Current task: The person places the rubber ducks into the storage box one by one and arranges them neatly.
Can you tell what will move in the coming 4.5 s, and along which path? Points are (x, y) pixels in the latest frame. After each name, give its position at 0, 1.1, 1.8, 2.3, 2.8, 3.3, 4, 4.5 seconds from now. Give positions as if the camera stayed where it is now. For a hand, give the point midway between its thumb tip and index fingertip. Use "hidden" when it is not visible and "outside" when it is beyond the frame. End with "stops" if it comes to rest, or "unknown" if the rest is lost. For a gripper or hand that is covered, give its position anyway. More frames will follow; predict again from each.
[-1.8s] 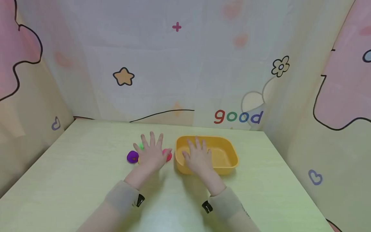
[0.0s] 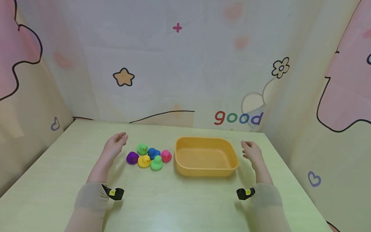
purple rubber duck: (132, 158) (132, 158) (132, 158) (133, 158) (132, 154) (129, 148) (139, 145) (162, 140)
left hand: (132, 132) (137, 146) (140, 153) (141, 156) (140, 152) (137, 146) (146, 143) (166, 138)
right hand: (241, 140) (231, 149) (231, 152) stops

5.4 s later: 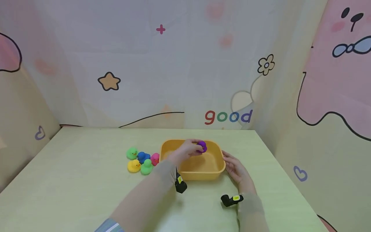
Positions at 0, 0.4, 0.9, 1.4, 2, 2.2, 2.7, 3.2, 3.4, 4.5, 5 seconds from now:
purple rubber duck: (202, 147) (206, 152) (208, 156) stops
left hand: (204, 144) (209, 150) (211, 153) (209, 156) (198, 149) (192, 148) (172, 141) (150, 138) (142, 139) (139, 150) (140, 151)

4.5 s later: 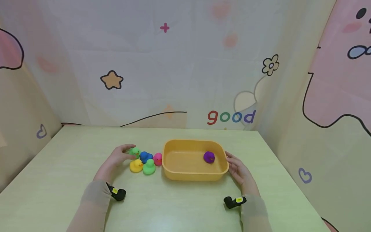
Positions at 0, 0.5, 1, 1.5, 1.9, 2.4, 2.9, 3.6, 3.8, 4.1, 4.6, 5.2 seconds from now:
green rubber duck: (134, 153) (134, 153) (135, 151) (128, 148) (127, 146) (128, 144) (136, 143) (158, 135) (166, 135) (176, 135) (190, 139) (199, 147)
left hand: (142, 149) (143, 150) (141, 148) (135, 145) (134, 144) (135, 142) (141, 140) (162, 134) (169, 133) (179, 134) (193, 138) (201, 145)

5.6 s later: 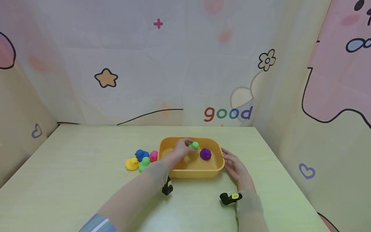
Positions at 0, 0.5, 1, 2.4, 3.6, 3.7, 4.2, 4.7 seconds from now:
left hand: (197, 145) (197, 149) (195, 150) (182, 141) (144, 148) (144, 151) (141, 156) (141, 159)

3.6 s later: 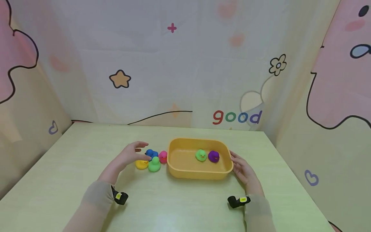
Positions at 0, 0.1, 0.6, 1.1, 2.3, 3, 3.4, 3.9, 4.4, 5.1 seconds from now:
yellow rubber duck: (142, 164) (142, 164) (142, 162) (142, 161) (139, 155) (140, 151) (147, 148) (166, 143) (185, 144) (191, 150)
left hand: (154, 148) (154, 151) (151, 156) (150, 159) (147, 152) (147, 148) (153, 144) (170, 141) (187, 142) (193, 148)

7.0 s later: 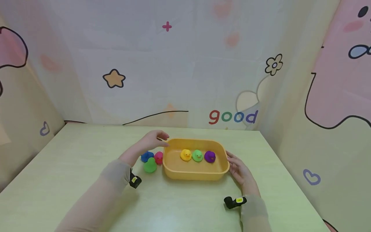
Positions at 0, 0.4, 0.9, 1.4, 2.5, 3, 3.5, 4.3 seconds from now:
blue rubber duck: (147, 157) (147, 157) (147, 157) (147, 156) (141, 153) (135, 149) (133, 148) (141, 146)
left hand: (172, 139) (157, 140) (150, 149) (152, 152) (148, 150) (143, 147) (141, 146) (145, 143)

